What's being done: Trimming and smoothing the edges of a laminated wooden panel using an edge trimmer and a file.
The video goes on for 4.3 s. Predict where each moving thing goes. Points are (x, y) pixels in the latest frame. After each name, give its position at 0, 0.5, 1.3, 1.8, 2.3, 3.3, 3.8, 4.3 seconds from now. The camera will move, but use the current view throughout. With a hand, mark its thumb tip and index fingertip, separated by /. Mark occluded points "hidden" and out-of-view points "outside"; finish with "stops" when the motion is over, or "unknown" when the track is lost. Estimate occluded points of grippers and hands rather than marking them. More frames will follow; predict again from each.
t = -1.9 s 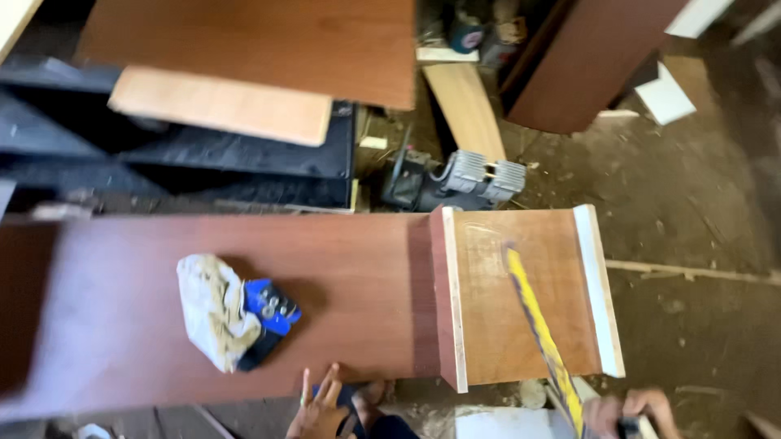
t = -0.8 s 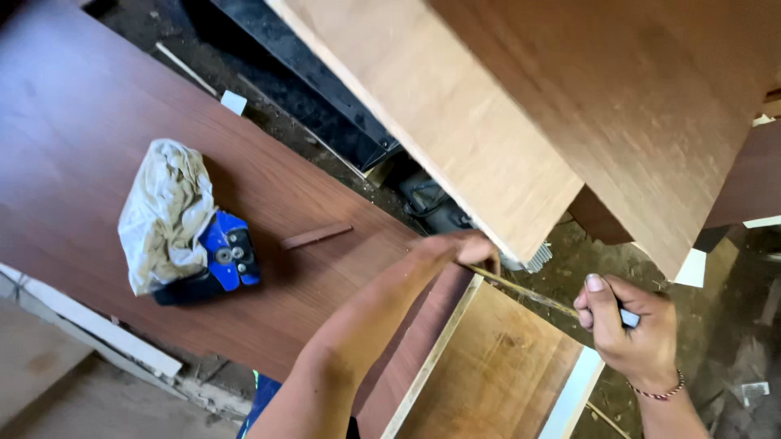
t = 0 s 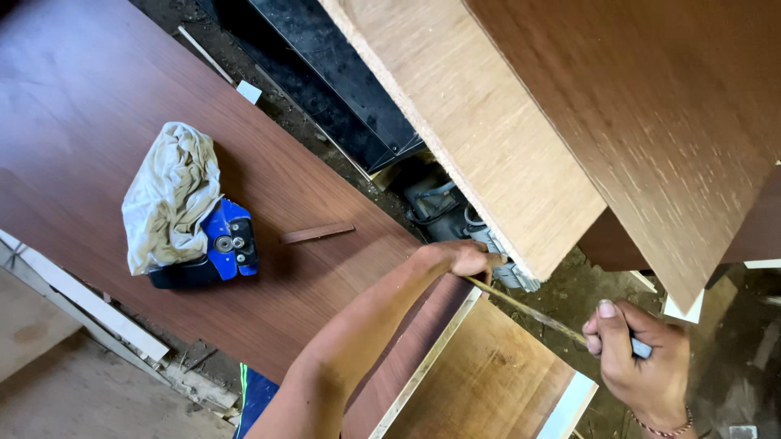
left hand: (508, 257)/(487, 295) (506, 253)/(487, 292) (501, 263)/(478, 299) (524, 262)/(490, 295) (508, 261)/(496, 291) (505, 275)/(494, 280) (492, 281)/(485, 288) (507, 271)/(490, 267)
right hand: (604, 305)/(586, 336) (602, 304)/(586, 339) (590, 304)/(574, 337) (611, 308)/(595, 341) (606, 291)/(600, 322) (619, 308)/(610, 337) (588, 313)/(583, 338) (589, 312)/(583, 341)

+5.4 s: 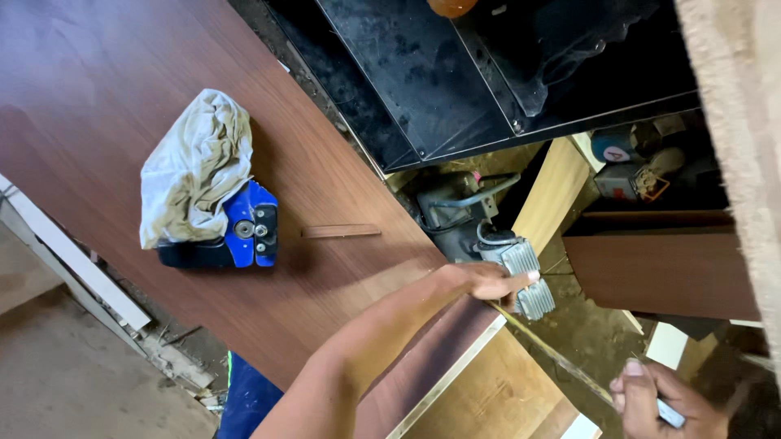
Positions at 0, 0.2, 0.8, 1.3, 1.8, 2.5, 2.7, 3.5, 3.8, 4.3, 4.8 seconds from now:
yellow-bladed try square: (574, 371) (568, 368) (580, 376) (586, 371) (585, 372) (579, 365) (586, 366) (582, 373) (580, 367) (596, 379) (590, 369)
left hand: (541, 271)/(513, 314) (534, 273)/(503, 313) (529, 297)/(518, 309) (535, 278)/(511, 287) (532, 284)/(495, 300) (517, 283)/(493, 302) (522, 286)/(501, 294) (514, 297)/(494, 297) (514, 285)/(496, 303) (523, 293)/(503, 310) (529, 329)/(504, 325)
right hand: (645, 402)/(617, 387) (631, 361)/(611, 394) (621, 357)/(605, 390) (656, 344)/(638, 375) (662, 352)/(642, 382) (646, 351)/(627, 348) (652, 345)/(645, 367) (638, 350)/(621, 365) (643, 352)/(635, 377) (673, 346)/(655, 382) (665, 367)/(647, 393)

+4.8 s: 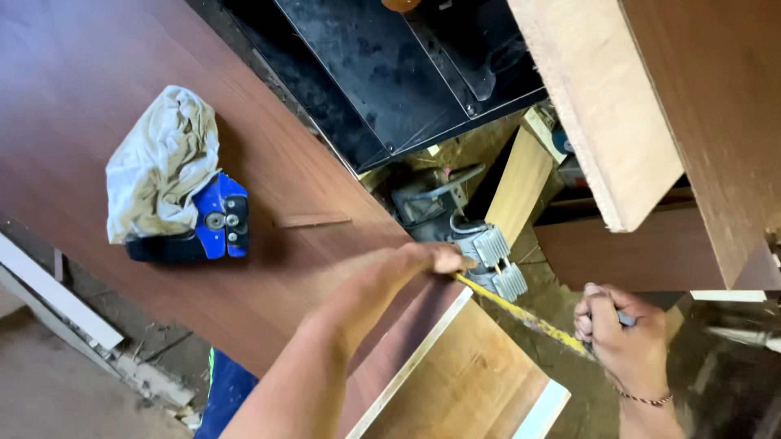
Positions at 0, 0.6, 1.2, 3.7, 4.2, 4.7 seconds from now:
yellow-bladed try square: (543, 327) (620, 399) outside hidden (256, 256) (256, 256)
left hand: (481, 290)/(464, 294) (455, 275)/(466, 280) (432, 311)/(435, 284) unknown
right hand: (606, 315)/(592, 341) (690, 403)/(648, 416) outside unknown

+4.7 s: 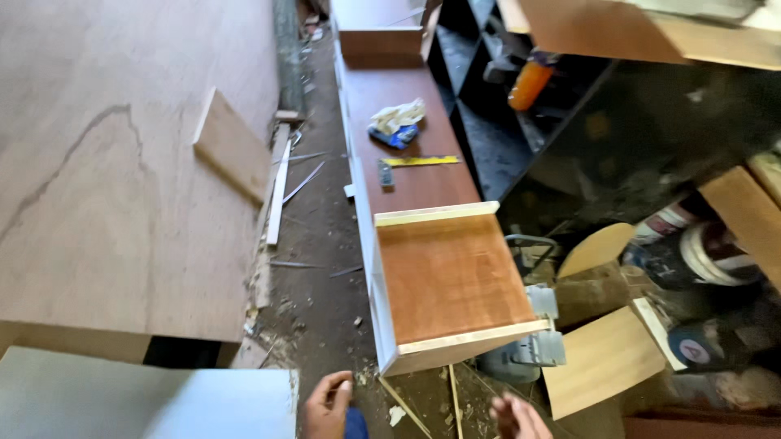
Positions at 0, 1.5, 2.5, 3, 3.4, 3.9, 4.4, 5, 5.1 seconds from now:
square brown wood-grain laminate sheet: hidden (528, 49) (394, 30) (415, 130) (433, 219) (450, 273) stops
right hand: (514, 404)/(502, 398) (542, 62)/(532, 81) (386, 54)/(399, 67) (354, 232)/(359, 241) (397, 262)/(420, 292) (456, 334)/(476, 351) (456, 329)/(461, 331) (453, 320)/(479, 332) (449, 315)/(475, 326)

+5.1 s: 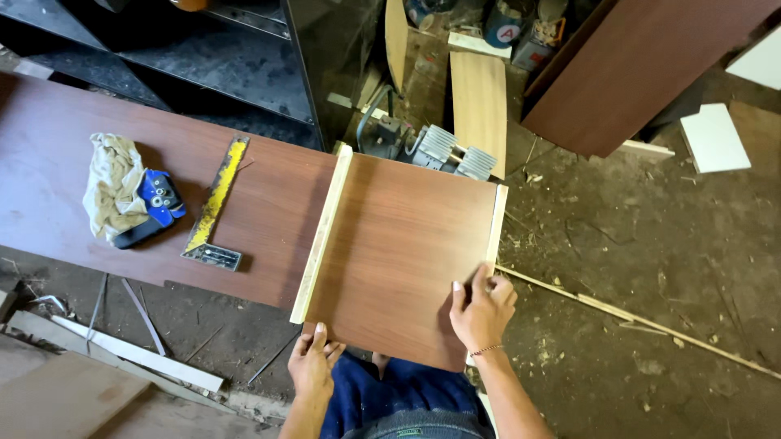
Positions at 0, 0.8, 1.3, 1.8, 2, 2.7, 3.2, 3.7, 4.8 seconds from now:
left hand: (321, 325)/(312, 342) (322, 325)/(320, 341) (326, 332)/(317, 340) (458, 327)/(462, 306) (467, 326)/(471, 304) (469, 339)/(477, 321) (467, 303)/(478, 286) (455, 330)/(460, 319) (477, 268)/(457, 220)
right hand: (456, 286)/(481, 266) (432, 337)/(470, 310) (444, 352)/(467, 332) (476, 345)/(493, 332) (476, 345)/(491, 335) (473, 347)/(488, 332) (471, 357)/(486, 337) (476, 356)/(491, 337) (482, 353)/(494, 335)

